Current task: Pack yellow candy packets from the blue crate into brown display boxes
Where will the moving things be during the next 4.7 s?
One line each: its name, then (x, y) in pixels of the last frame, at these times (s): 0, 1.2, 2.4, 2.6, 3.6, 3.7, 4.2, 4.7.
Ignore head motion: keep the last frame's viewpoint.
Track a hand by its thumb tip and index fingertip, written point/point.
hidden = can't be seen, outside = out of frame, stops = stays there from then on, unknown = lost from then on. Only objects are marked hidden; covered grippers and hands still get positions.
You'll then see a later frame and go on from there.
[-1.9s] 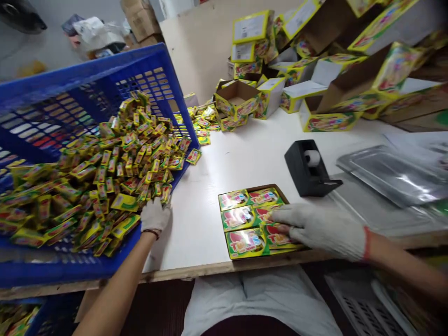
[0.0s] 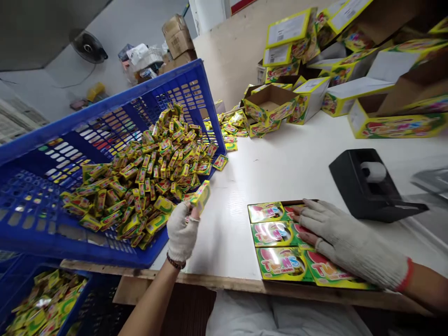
clear plastic lid: hidden hidden outside outside outside outside (284, 227) (298, 244)
left hand: (195, 207)/(196, 207) (286, 210)/(280, 200) (295, 223)/(293, 207) (293, 223)/(291, 206) (292, 222)/(291, 206) (283, 211)/(278, 193) (253, 187)/(246, 180) (277, 214)/(282, 215)
right hand: (297, 227)/(285, 218) (292, 210)/(283, 198) outside outside outside outside (301, 190)/(302, 187) (318, 212)/(306, 200)

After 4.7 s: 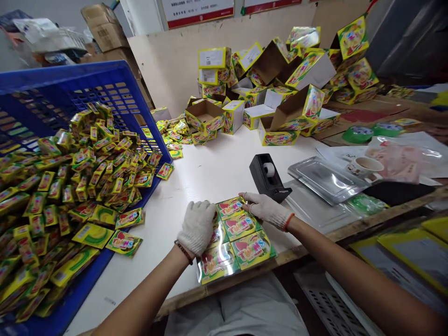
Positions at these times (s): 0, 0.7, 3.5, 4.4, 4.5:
filled candy display box: (232, 240) (230, 237) (220, 205) stops
clear plastic lid: (231, 238) (228, 234) (219, 201) stops
strip of clear tape: hidden hidden hidden (285, 212) (276, 219)
left hand: (214, 216)/(219, 215) (265, 233)/(254, 207) (226, 234)/(237, 217) (217, 235)/(227, 225) (217, 236)/(227, 225)
right hand: (242, 207)/(235, 198) (272, 249)/(275, 250) unknown

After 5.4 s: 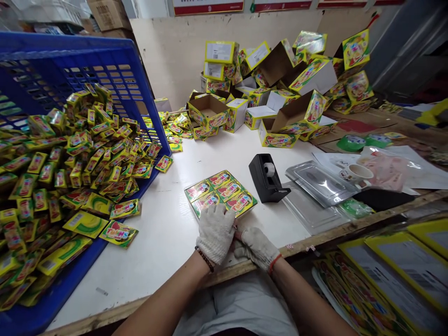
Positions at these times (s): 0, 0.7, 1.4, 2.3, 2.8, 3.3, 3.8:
left hand: (232, 220)/(230, 220) (212, 231)/(215, 220) (219, 236)/(224, 242) (218, 239)/(225, 241) (217, 239)/(224, 237) (222, 239)/(227, 229) (228, 231)/(227, 229)
right hand: (230, 225)/(234, 232) (224, 201)/(223, 189) (284, 184)/(282, 189) unknown

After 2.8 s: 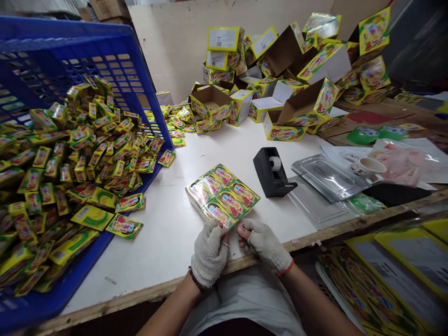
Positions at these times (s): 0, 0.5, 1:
left hand: (221, 233)/(228, 231) (226, 233)/(231, 223) (232, 226)/(231, 224)
right hand: (235, 225)/(242, 239) (232, 225)/(240, 237) (232, 227)/(228, 231)

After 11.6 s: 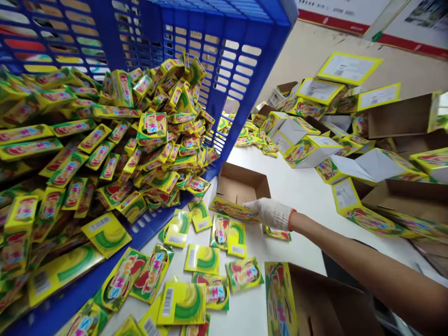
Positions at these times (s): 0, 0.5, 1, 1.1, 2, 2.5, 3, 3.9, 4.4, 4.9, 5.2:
empty brown display box: hidden (268, 203) (244, 204) stops
yellow candy packet: (244, 273) (244, 273) (244, 273) (244, 273) (244, 273) (244, 334) outside outside outside outside outside
yellow candy packet: (237, 239) (237, 239) (237, 239) (237, 239) (226, 247) (238, 280) (238, 333) outside outside outside outside
yellow candy packet: (277, 232) (277, 232) (277, 232) (277, 232) (277, 232) (277, 232) (255, 250) outside outside outside outside
yellow candy packet: (220, 231) (220, 231) (220, 231) (220, 231) (220, 231) (220, 231) (218, 233) (215, 238) (253, 305) outside outside
yellow candy packet: (211, 291) (211, 291) (211, 291) (211, 291) (211, 291) (211, 291) (211, 291) (211, 291) (212, 295) (213, 299) (231, 271)

